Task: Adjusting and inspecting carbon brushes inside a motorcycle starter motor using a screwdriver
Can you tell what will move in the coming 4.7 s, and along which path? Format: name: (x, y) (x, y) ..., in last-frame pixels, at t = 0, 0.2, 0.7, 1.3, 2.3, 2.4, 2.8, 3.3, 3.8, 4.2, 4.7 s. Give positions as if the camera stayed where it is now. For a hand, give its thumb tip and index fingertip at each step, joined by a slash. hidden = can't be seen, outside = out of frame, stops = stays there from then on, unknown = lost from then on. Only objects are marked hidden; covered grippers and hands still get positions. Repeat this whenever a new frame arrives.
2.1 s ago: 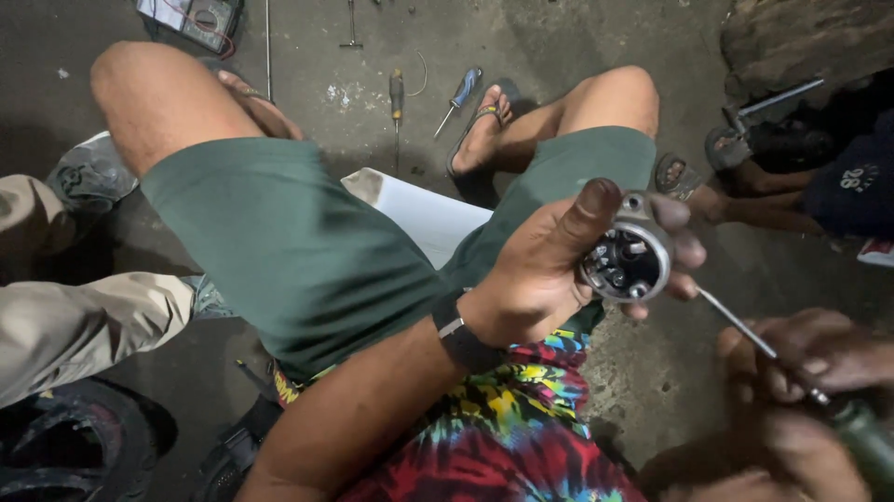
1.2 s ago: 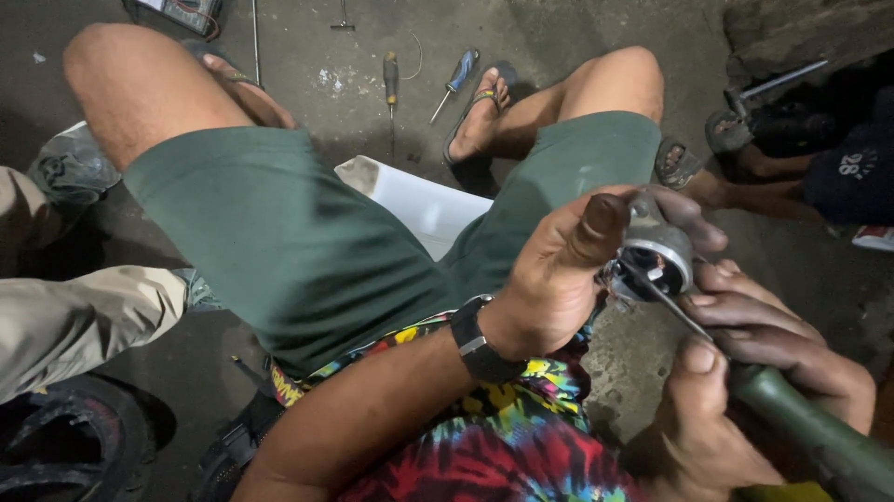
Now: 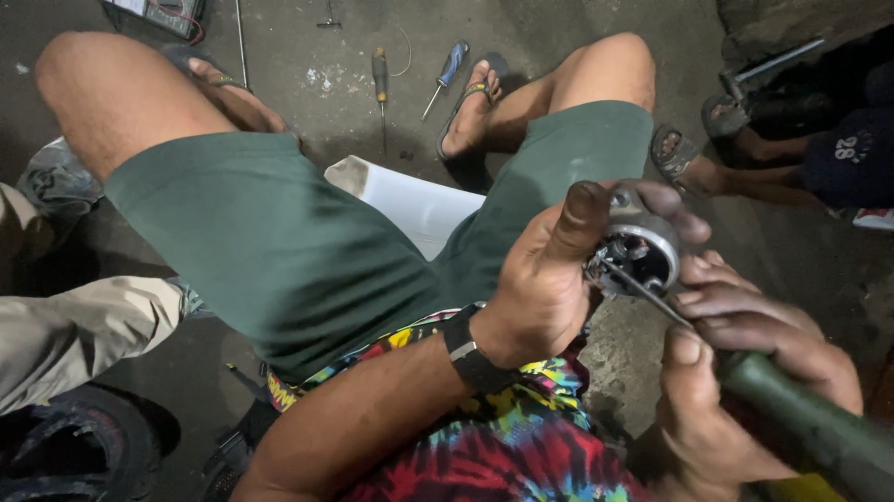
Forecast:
round metal starter motor brush housing: (634, 251) (640, 255) (632, 252) (625, 243) (625, 230) (627, 231) (624, 230) (630, 239) (633, 253) (613, 268) (614, 278)
green-handled screwdriver: (747, 374) (744, 391) (695, 407) (746, 392) (736, 353) (737, 353) (722, 355) (742, 417) (727, 415) (706, 412) (712, 427)
left hand: (589, 196)/(675, 210) (592, 197)/(679, 216) (574, 193)/(665, 207) (571, 185)/(660, 199) (571, 188)/(651, 186) (571, 187)/(651, 186) (572, 189)/(649, 185) (589, 199)/(639, 191) (612, 221)/(657, 204) (602, 215)/(656, 230) (605, 226)/(657, 254)
right hand: (686, 322)/(707, 331) (679, 336)/(707, 348) (634, 351)/(658, 370) (684, 342)/(715, 345) (675, 301)/(698, 310) (673, 301)/(698, 313) (660, 308)/(688, 317) (683, 361)/(744, 364) (681, 364)/(732, 371) (659, 357)/(715, 370) (661, 380)/(719, 387)

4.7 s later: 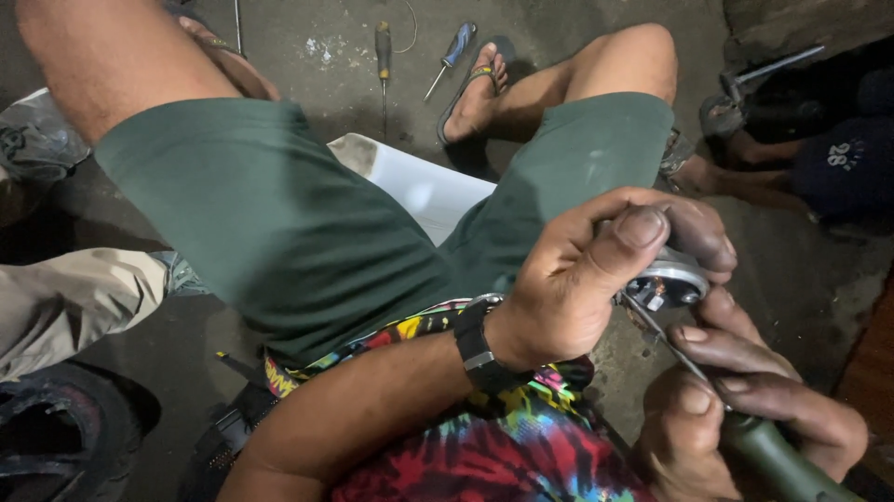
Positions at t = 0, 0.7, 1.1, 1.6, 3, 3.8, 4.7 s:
round metal starter motor brush housing: (662, 276) (656, 270) (651, 258) (640, 234) (655, 271) (651, 286) (629, 248)
green-handled screwdriver: (746, 431) (708, 427) (825, 432) (686, 365) (649, 373) (652, 377) (841, 410)
left hand: (658, 221)/(710, 253) (640, 216)/(686, 236) (632, 213)/(682, 222) (610, 208)/(657, 202) (610, 258)/(651, 260) (622, 274)/(656, 266) (563, 209)/(629, 185)
right hand: (696, 382)/(753, 390) (662, 372)/(715, 384) (778, 409)/(791, 393) (628, 294)/(672, 258) (617, 307)/(618, 315) (618, 325)/(623, 318) (855, 445)/(848, 326)

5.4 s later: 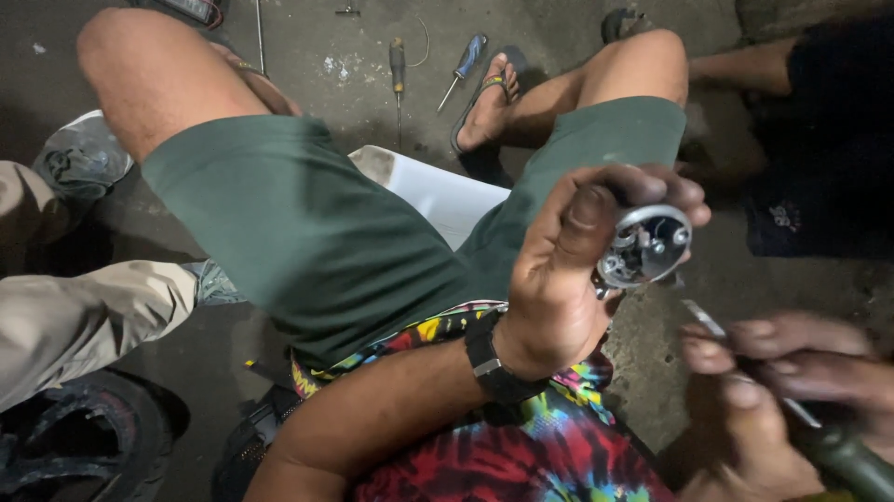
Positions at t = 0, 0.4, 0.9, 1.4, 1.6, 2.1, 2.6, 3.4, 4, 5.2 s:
round metal starter motor brush housing: (643, 245) (635, 260) (629, 258) (622, 253) (621, 254) (625, 260) (617, 257) (609, 236) (623, 260) (656, 295)
green-handled screwdriver: (826, 438) (730, 437) (709, 428) (687, 425) (681, 425) (676, 429) (666, 423) (750, 406) (751, 441) (783, 429)
left hand: (596, 198)/(650, 196) (584, 209)/(644, 216) (577, 197)/(635, 214) (568, 191)/(633, 202) (562, 193)/(628, 202) (566, 201)/(631, 219) (563, 206)/(607, 211) (548, 181)/(614, 185) (583, 203)/(630, 213) (650, 239)/(693, 260)
right hand: (730, 367)/(794, 386) (651, 366)/(702, 371) (636, 364)/(686, 366) (618, 362)/(661, 358) (615, 365)/(656, 361) (614, 366)/(654, 365) (607, 358)/(650, 364) (666, 339)/(724, 346) (671, 375)/(731, 379) (686, 360)/(734, 371)

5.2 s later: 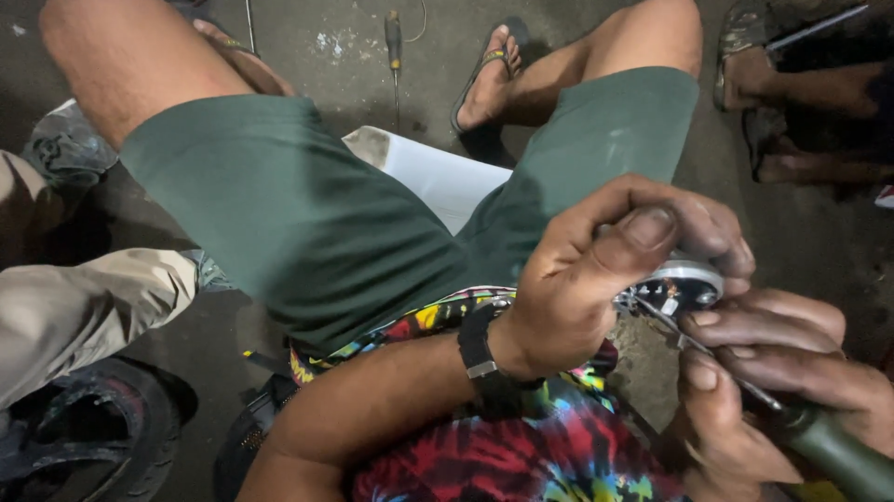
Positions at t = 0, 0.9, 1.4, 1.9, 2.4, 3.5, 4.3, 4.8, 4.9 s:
round metal starter motor brush housing: (668, 283) (666, 275) (666, 280) (654, 287) (652, 285) (668, 231) (671, 239) (656, 234) (659, 237)
green-handled screwdriver: (800, 423) (785, 420) (797, 431) (761, 447) (751, 438) (766, 352) (782, 349) (821, 357) (797, 371)
left hand: (663, 222)/(710, 245) (659, 213)/(702, 239) (656, 211)/(707, 239) (647, 230)/(701, 253) (646, 225)/(694, 249) (601, 186)/(689, 183) (656, 197)/(695, 188) (650, 185)/(689, 183) (655, 189)/(692, 188)
right hand: (697, 349)/(748, 361) (685, 351)/(753, 365) (702, 362)/(770, 373) (677, 365)/(734, 379) (660, 354)/(714, 372) (683, 281)/(730, 229) (706, 261)/(723, 256) (735, 293)/(762, 275) (714, 296)/(746, 270)

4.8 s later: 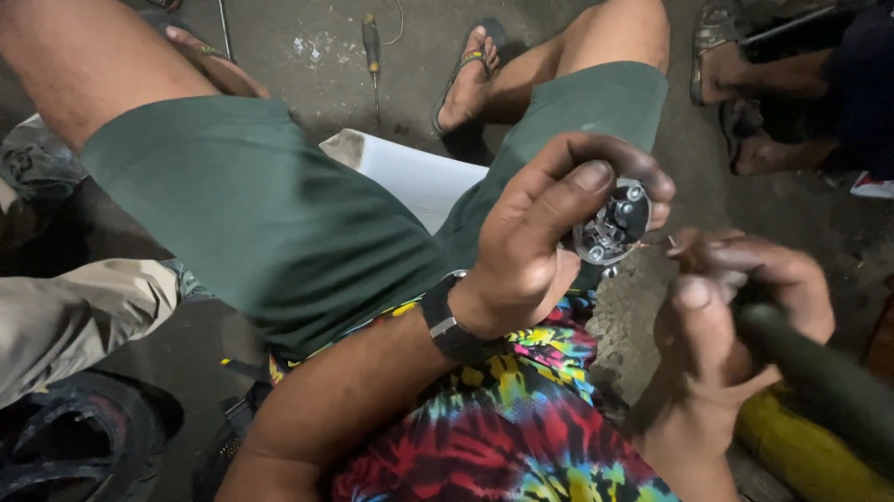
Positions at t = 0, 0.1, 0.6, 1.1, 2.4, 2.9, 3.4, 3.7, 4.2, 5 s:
round metal starter motor brush housing: (610, 220) (613, 223) (620, 238) (604, 258) (611, 282) stops
green-handled screwdriver: (775, 335) (754, 350) (727, 345) (702, 361) (677, 366) stops
left hand: (602, 171)/(639, 169) (606, 175)/(642, 173) (623, 188)/(660, 188) (625, 251)/(653, 216) (616, 293)/(652, 271) (619, 297)/(659, 280) (617, 300)/(655, 277) (616, 299)/(657, 277) (613, 297)/(653, 273) (615, 299)/(650, 274)
right hand: (692, 276)/(720, 258) (674, 281)/(705, 254) (643, 270)/(660, 261) (636, 283)/(657, 283) (638, 299)/(652, 302) (641, 307)/(660, 301) (641, 306)/(659, 302) stops

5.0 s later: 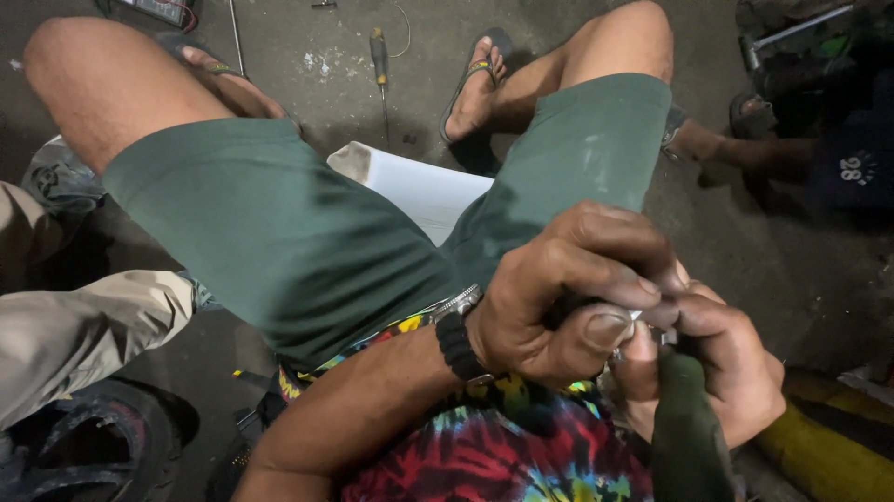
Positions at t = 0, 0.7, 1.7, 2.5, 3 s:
round metal starter motor brush housing: (605, 307) (600, 303) (607, 291) (607, 287) (601, 269)
green-handled screwdriver: (682, 386) (686, 381) (681, 370) (655, 363) (652, 355)
left hand: (609, 320)/(644, 295) (607, 316)/(639, 289) (606, 303)/(647, 254) (611, 303)/(643, 255) (604, 279)/(632, 238)
right hand: (638, 322)/(655, 317) (639, 313)/(657, 308) (632, 299)/(643, 286) (628, 289)/(643, 289) (626, 286)/(644, 281)

